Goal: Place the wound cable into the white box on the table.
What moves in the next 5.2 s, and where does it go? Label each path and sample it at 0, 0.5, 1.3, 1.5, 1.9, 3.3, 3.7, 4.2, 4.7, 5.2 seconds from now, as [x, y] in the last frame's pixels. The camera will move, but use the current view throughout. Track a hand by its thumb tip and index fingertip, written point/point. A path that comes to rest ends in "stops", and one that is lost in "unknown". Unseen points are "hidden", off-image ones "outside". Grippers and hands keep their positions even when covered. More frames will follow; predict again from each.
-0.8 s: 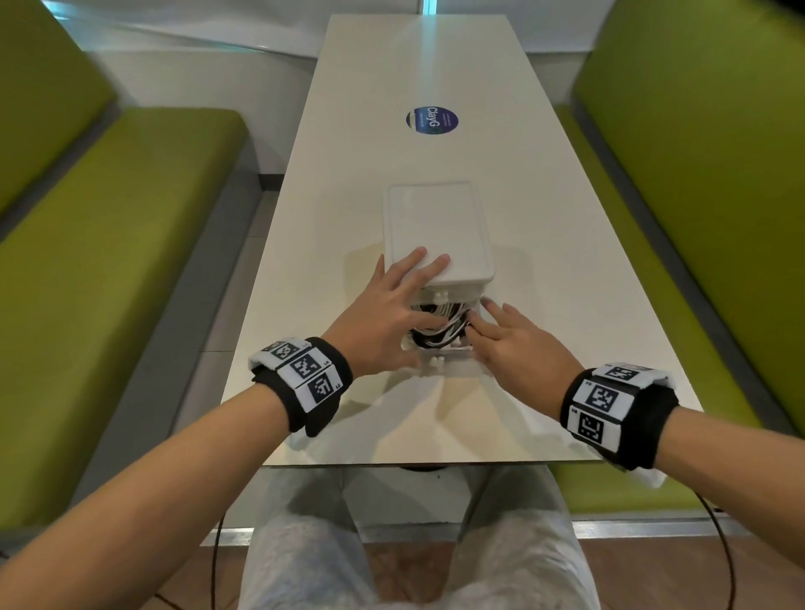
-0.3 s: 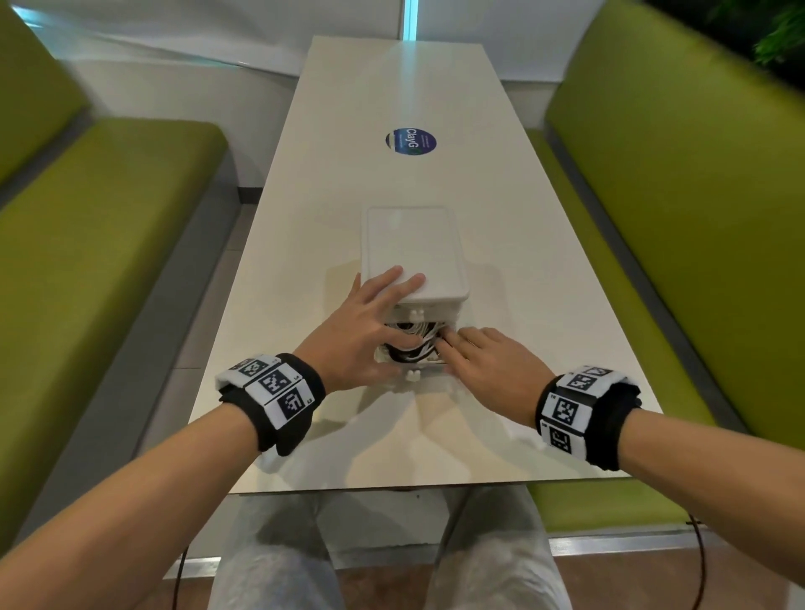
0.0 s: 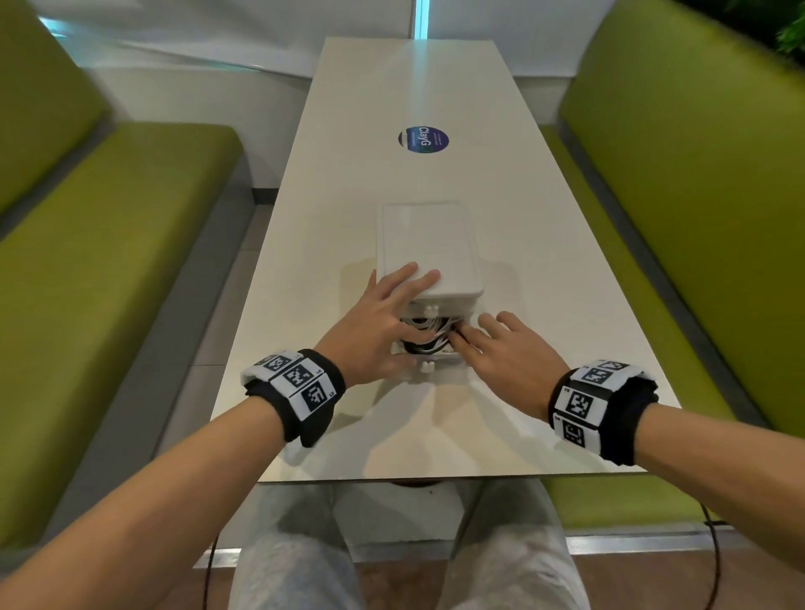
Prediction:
coiled black and white cable bundle: [430, 335] [435, 338] [432, 336] [431, 338] [434, 334] [429, 322] stops
small clear plastic drawer with white knob: [429, 351] [429, 351] [429, 351] [429, 351] [429, 351] [429, 334] [429, 330] stops
left hand: [423, 364]/[434, 344] [423, 364]/[435, 345] [420, 358]/[434, 340] [422, 358]/[437, 336] [420, 353]/[430, 336] [406, 340]/[424, 270] [406, 306]/[423, 263] [407, 316]/[421, 267] [415, 322]/[419, 268] [425, 340]/[421, 271]
right hand: [485, 352]/[463, 331] [496, 359]/[470, 342] [482, 359]/[470, 356] [496, 354]/[476, 354] [491, 348]/[473, 344] [468, 340]/[470, 345] [458, 334]/[459, 331] [463, 330]/[472, 314] [456, 338]/[451, 317] [469, 326]/[458, 314]

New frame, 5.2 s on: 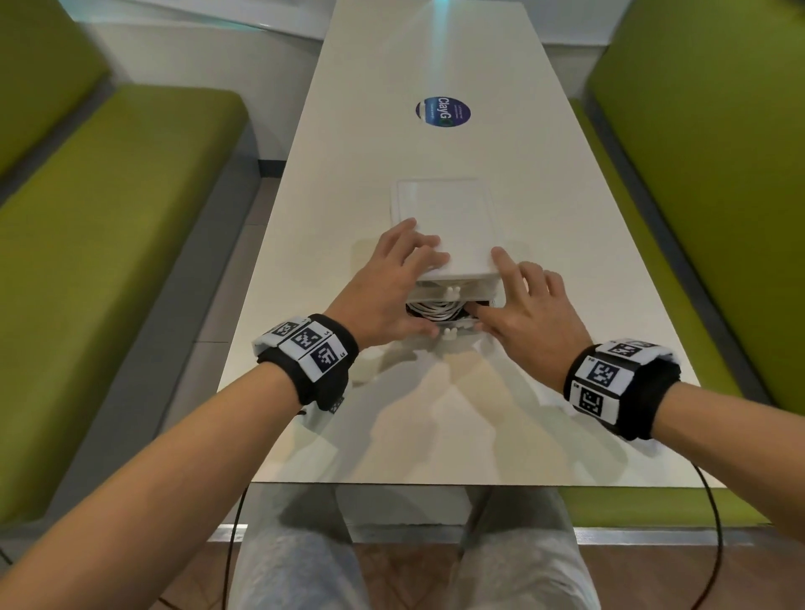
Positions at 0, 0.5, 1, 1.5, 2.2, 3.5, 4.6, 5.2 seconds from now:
small clear plastic drawer with white knob: [449, 322] [446, 320] [447, 319] [448, 320] [447, 309] [444, 307] [448, 302] [450, 289]
left hand: [442, 337]/[440, 260] [432, 328]/[440, 260] [418, 298]/[438, 259] [425, 303]/[438, 262] [423, 323]/[437, 243] [420, 314]/[438, 244] [416, 297]/[417, 228] [414, 279]/[407, 282]
right hand: [490, 321]/[478, 308] [476, 319]/[471, 316] [480, 316]/[464, 308] [476, 313]/[472, 311] [474, 306]/[459, 252] [471, 300]/[470, 240] [475, 305]/[486, 230] [476, 288]/[473, 289]

